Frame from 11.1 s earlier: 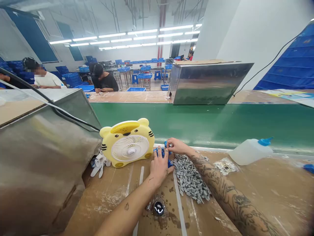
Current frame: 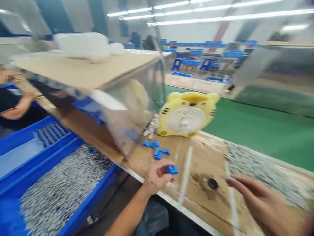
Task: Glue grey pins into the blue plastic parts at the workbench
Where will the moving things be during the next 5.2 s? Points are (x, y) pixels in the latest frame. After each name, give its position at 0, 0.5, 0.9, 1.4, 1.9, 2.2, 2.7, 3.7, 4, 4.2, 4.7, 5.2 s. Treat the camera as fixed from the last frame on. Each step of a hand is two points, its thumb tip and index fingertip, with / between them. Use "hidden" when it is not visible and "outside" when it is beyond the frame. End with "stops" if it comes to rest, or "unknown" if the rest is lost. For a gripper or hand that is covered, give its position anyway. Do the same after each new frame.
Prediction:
blue plastic part: (172, 170) (229, 174) (221, 162) (223, 163) (228, 160) (227, 147) (217, 130) stops
blue plastic part: (165, 151) (165, 151) (165, 151) (165, 151) (165, 151) (165, 151) (168, 154) (206, 168) (205, 174) (203, 174) (206, 178) (214, 178)
small grey pin: hidden (226, 184) (223, 182) (232, 172) (228, 173) (224, 155) (211, 136) stops
small grey pin: hidden hidden hidden hidden hidden hidden hidden (234, 178) (229, 183) (224, 180) (226, 179) (228, 176)
left hand: (175, 178)/(175, 167) (211, 184)/(212, 176) (207, 175)/(206, 169) (217, 178)/(216, 185) (223, 177)/(219, 189) (206, 159)/(202, 154) (167, 153)/(169, 152) (210, 169)/(205, 167) (209, 179)/(207, 174) (207, 179)/(205, 173) (207, 182)/(211, 176) (214, 182)/(219, 175)

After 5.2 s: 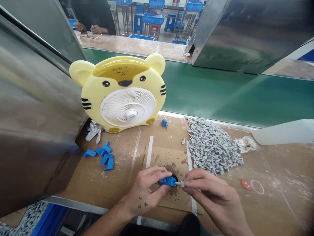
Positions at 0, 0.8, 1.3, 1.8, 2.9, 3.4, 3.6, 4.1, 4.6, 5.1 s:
blue plastic part: (168, 181) (175, 127) (168, 123) stops
blue plastic part: (105, 159) (110, 159) (113, 159) (117, 161) (156, 175) (163, 178) (165, 177) (169, 132) (168, 129) (168, 129)
blue plastic part: (107, 147) (107, 147) (107, 147) (107, 147) (107, 147) (107, 147) (107, 147) (118, 148) (129, 148) (156, 158)
small grey pin: (180, 184) (181, 127) (171, 122) (171, 122) (171, 122) (171, 122) (171, 122) hidden hidden hidden
small grey pin: hidden hidden hidden (184, 176) (180, 185) (171, 182) (170, 180) (174, 132) (169, 126) (169, 126)
left hand: (168, 186)/(174, 175) (132, 158)/(134, 145) (114, 165)/(119, 160) (118, 166)/(124, 160) (157, 165)/(154, 169) (165, 163)/(165, 174) (169, 164)/(167, 175) (134, 150)/(137, 144) (130, 149)/(133, 143) (160, 162)/(162, 157)
right hand: (187, 187)/(182, 188) (179, 127)/(175, 129) (186, 141)/(182, 144) (185, 177)/(185, 177) (186, 185)/(180, 186) (176, 184)/(170, 185) (174, 185)/(167, 187) (172, 132)/(171, 135) (192, 145)/(192, 149) (193, 148)/(189, 149)

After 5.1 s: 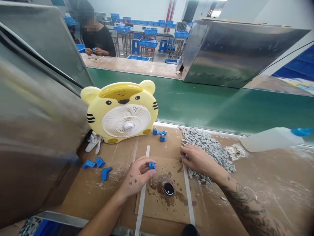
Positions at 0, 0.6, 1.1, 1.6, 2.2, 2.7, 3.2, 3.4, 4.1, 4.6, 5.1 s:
blue plastic part: (152, 166) (160, 176) (158, 183) (159, 185) (163, 187) (163, 153) (157, 138) stops
blue plastic part: (105, 173) (105, 173) (105, 173) (105, 173) (105, 173) (107, 174) (108, 175) (112, 176) (144, 177) (149, 175) (153, 178)
small grey pin: hidden (182, 179) (172, 187) (175, 188) (169, 186) (168, 152) (159, 140) (157, 136) stops
small grey pin: hidden hidden hidden hidden hidden hidden hidden hidden hidden (182, 141) (185, 164)
left hand: (156, 170)/(158, 165) (164, 181)/(165, 178) (162, 190)/(165, 185) (163, 190)/(167, 187) (169, 190)/(172, 195) (133, 166)/(133, 154) (107, 175)/(112, 171) (110, 176)/(113, 177) (147, 179)/(147, 175) (154, 178)/(151, 175) (159, 185)/(157, 177)
right hand: (187, 156)/(183, 158) (183, 178)/(181, 178) (177, 188)/(172, 191) (181, 188)/(177, 189) (172, 189)/(169, 189) (167, 153)/(165, 155) (159, 137)/(157, 136) (169, 160)/(168, 163) (185, 147)/(183, 151) (185, 146)/(183, 149) (187, 165)/(183, 160)

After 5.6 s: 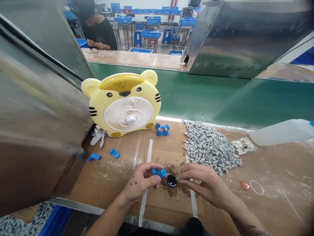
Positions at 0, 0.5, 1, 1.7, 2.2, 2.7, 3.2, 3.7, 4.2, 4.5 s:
blue plastic part: (159, 173) (158, 178) (160, 179) (165, 188) (162, 189) (164, 194) (168, 147) (164, 139) stops
blue plastic part: (115, 153) (115, 153) (115, 153) (115, 153) (115, 153) (115, 153) (116, 153) (117, 153) (119, 157) (122, 158)
small grey pin: (179, 179) (173, 184) (170, 180) (174, 188) (170, 187) (169, 190) (173, 145) (165, 136) stops
left hand: (162, 178)/(163, 170) (165, 188)/(163, 177) (167, 189)/(166, 177) (170, 200)/(171, 188) (161, 190)/(169, 188) (163, 190)/(169, 193) (131, 162)/(131, 155) (118, 157)/(117, 149) (120, 158)/(117, 155) (121, 160)/(123, 154)
right hand: (181, 181)/(179, 182) (179, 183)/(176, 185) (175, 183)/(173, 182) (181, 191)/(176, 190) (178, 192)/(172, 190) (173, 196)/(168, 193) (172, 147)/(171, 149) (183, 134)/(182, 136) (178, 146)/(180, 143) (182, 150)/(181, 150)

